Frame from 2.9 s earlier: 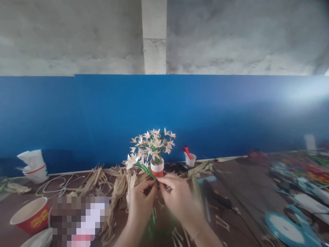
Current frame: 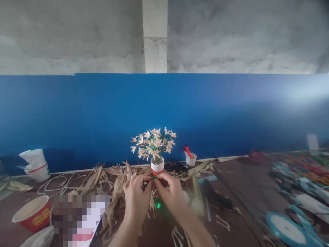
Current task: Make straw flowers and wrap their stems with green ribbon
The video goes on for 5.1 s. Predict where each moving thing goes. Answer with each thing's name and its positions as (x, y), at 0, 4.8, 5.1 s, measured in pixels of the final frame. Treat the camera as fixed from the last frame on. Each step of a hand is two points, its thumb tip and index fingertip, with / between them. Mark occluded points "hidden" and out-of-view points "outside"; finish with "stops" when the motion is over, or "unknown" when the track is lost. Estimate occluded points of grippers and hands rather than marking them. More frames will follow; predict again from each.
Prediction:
straw flower sprig with green stem: (149, 191) hidden (152, 208)
black hot glue gun: (217, 198) (177, 195) (182, 181)
right hand: (156, 180)/(154, 184) (174, 196)/(177, 201) (185, 186)/(185, 189)

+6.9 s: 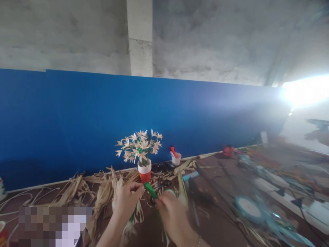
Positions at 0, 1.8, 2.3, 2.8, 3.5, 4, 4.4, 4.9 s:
straw flower sprig with green stem: hidden (133, 195) (140, 204) (145, 206) (141, 198) (142, 198) (141, 199) (141, 205)
green satin ribbon: (152, 191) (152, 184) (151, 187) (156, 200) (151, 205) (151, 204) (153, 201) (154, 200)
right hand: (159, 201)/(156, 207) (163, 186)/(158, 182) (149, 187)/(146, 175) (151, 184)/(151, 187) (149, 187)/(150, 192) (151, 187)/(150, 191) (150, 184)/(150, 189) (150, 179)/(150, 184)

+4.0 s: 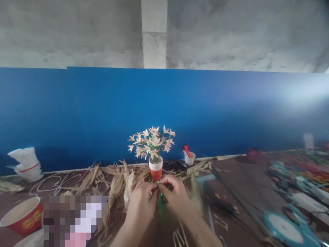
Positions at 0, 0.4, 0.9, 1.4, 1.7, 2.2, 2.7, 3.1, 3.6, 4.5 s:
straw flower sprig with green stem: (153, 196) (151, 195) (151, 202) (150, 211) (153, 210) (151, 208) (148, 208) (150, 207) (150, 210) (146, 211)
green satin ribbon: (161, 202) (163, 199) (165, 200) (166, 201) (164, 203) (163, 199) (162, 195) (165, 205) (165, 203) (162, 200)
left hand: (155, 189)/(160, 189) (155, 188)/(160, 188) (158, 189)/(161, 189) (163, 191)/(162, 196) (158, 188)/(158, 192) (158, 185)/(158, 186) (156, 182)/(156, 186) (159, 187)/(158, 189) (160, 189)/(161, 192) (156, 191)/(157, 192)
right hand: (161, 185)/(160, 189) (161, 182)/(161, 187) (161, 177)/(160, 182) (161, 186)/(163, 190) (159, 186)/(159, 187) (159, 190)/(157, 182) (161, 187)/(158, 183) (156, 187)/(155, 183) (161, 181)/(160, 188) (179, 187)/(174, 182)

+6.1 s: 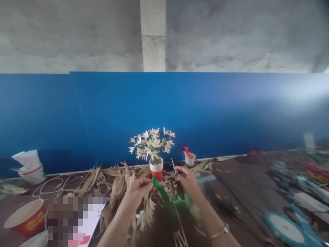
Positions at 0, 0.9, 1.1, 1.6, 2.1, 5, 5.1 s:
straw flower sprig with green stem: (147, 208) (149, 207) (151, 212) (152, 215) (154, 216) (152, 208) (152, 208)
green satin ribbon: (162, 193) (159, 187) (159, 190) (163, 189) (163, 189) (150, 180) (150, 180)
dark metal scissors: (177, 178) (170, 177) (168, 175) (172, 177) (170, 177) (157, 191) (157, 192)
left hand: (155, 183)/(154, 185) (152, 181)/(153, 182) (153, 189)/(153, 188) (160, 191)/(158, 190) (160, 193)/(158, 195) (148, 182)/(148, 182) (148, 182)/(147, 182)
right hand: (180, 175)/(174, 169) (169, 187)/(162, 174) (165, 182)/(163, 173) (165, 189)/(167, 178) (164, 191)/(166, 180) (156, 206)/(148, 192) (155, 206)/(147, 194)

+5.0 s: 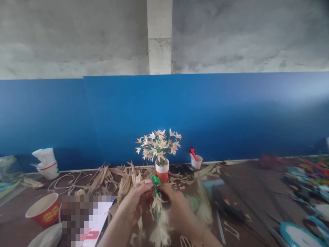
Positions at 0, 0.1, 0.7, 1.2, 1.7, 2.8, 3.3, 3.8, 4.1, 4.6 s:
straw flower sprig with green stem: (158, 209) (158, 209) (158, 210) (158, 211) (159, 211) (160, 212) (160, 212) (159, 212) (160, 212) (151, 211)
green satin ribbon: (156, 181) (156, 181) (157, 182) (157, 182) (158, 183) (157, 188) (158, 187) (156, 188) (157, 188) (166, 209)
dark metal scissors: (162, 193) (162, 193) (161, 193) (162, 194) (163, 195) (164, 197) (164, 196) (164, 196) (164, 196) (169, 189)
left hand: (154, 183)/(154, 183) (154, 183)/(153, 183) (154, 182)/(150, 185) (153, 182)/(151, 187) (152, 182)/(151, 188) (156, 186)/(152, 191) (156, 184)/(151, 189) (157, 187)/(153, 190) (157, 187)/(153, 190) (152, 183)/(151, 183)
right hand: (162, 208)/(153, 193) (160, 207)/(153, 195) (165, 207)/(156, 195) (161, 208)/(154, 197) (162, 206)/(154, 197) (162, 207)/(154, 201) (162, 205)/(155, 199) (163, 205)/(157, 202) (162, 203)/(157, 202) (172, 200)/(168, 193)

